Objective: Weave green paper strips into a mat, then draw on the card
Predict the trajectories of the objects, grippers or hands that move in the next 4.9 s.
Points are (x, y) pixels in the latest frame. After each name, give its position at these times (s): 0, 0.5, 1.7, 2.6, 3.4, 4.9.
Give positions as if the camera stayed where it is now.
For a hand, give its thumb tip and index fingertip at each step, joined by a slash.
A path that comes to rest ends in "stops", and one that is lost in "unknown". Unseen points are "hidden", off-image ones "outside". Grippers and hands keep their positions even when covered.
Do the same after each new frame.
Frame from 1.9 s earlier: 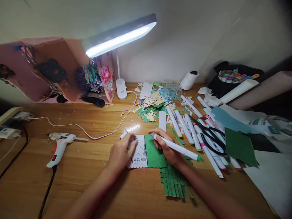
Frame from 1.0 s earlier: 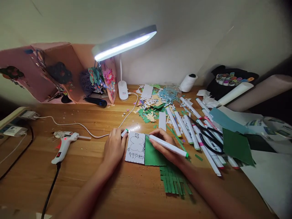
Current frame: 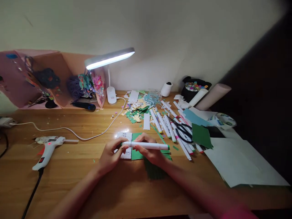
white marker with green end: (150, 146) (163, 135) hidden hidden hidden hidden
green-tipped marker cap: (126, 144) (145, 140) hidden hidden hidden hidden
large white paper sheet: (242, 161) (242, 161) (232, 164) (231, 166) (255, 167) (255, 167)
left hand: (129, 146)/(129, 145) (131, 143)/(133, 140) (123, 140)/(123, 134) (125, 142)/(126, 134) stops
right hand: (136, 146)/(137, 145) (153, 136)/(154, 139) (211, 139)/(225, 134) (210, 138)/(225, 134) (202, 142)/(201, 144) (194, 148)/(196, 150)

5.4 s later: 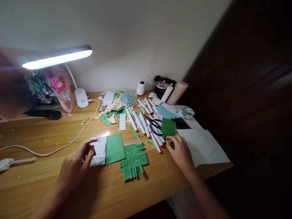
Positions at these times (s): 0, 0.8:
right hand: (168, 141)/(166, 139) (172, 152)/(175, 157)

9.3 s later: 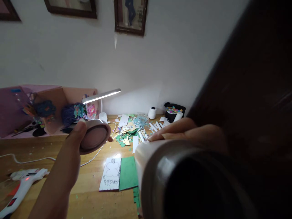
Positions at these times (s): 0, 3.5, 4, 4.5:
pale pink thermos bottle: (187, 179) (206, 113) (192, 119) (189, 118)
round pink thermos lid: (94, 136) (215, 106) (197, 113) (193, 113)
left hand: (86, 118)/(107, 125) (124, 148)/(126, 146) (111, 157)/(111, 155) (112, 167)/(112, 159)
right hand: (156, 180)/(170, 150) (203, 110)/(210, 107) (185, 117)/(197, 115) (183, 117)/(193, 116)

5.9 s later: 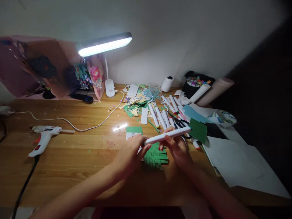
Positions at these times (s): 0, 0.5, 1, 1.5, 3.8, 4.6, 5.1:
white marker with dark end: (167, 135) (169, 137) (172, 157) (162, 140) hidden hidden hidden
white marker with teal end: hidden hidden hidden hidden (176, 100) (184, 113) (169, 135)
teal-tipped marker cap: hidden hidden hidden hidden hidden (168, 116) (148, 161)
left hand: (149, 145)/(150, 144) (160, 144)/(155, 160) (151, 143)/(156, 132) (162, 156)/(145, 156) (133, 143)/(130, 151) (141, 142)/(142, 147) (155, 153)/(155, 166)
right hand: (164, 135)/(165, 136) (166, 139)/(162, 139) (167, 148)/(169, 161) (165, 142)/(158, 138) (178, 107)/(179, 110) (174, 115)/(167, 118) (155, 143)/(155, 148)

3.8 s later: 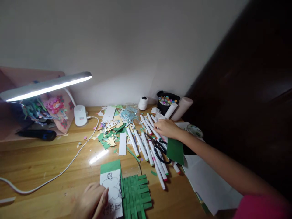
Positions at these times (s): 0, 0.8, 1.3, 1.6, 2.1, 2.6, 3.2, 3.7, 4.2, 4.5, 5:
white card with drawing: (112, 193) (112, 193) (112, 193) (112, 193) (112, 193) (110, 201) (106, 203) outside (114, 188) (115, 186) (116, 189)
white marker with teal end: (152, 122) (157, 148) (140, 198) outside outside (124, 194) (141, 208) outside (134, 196) (129, 194) (122, 155)
teal-tipped marker cap: hidden (139, 164) outside hidden (77, 192) (81, 167) stops
left hand: (108, 195)/(104, 208) (114, 201)/(118, 204) outside outside (82, 190)/(78, 194) (95, 180)/(98, 178) (102, 197)/(101, 190) (109, 209)/(104, 189) (115, 208)/(114, 182) (118, 210)/(117, 182) (117, 214)/(118, 183)
right hand: (155, 130)/(157, 132) (148, 153)/(143, 153) outside unknown

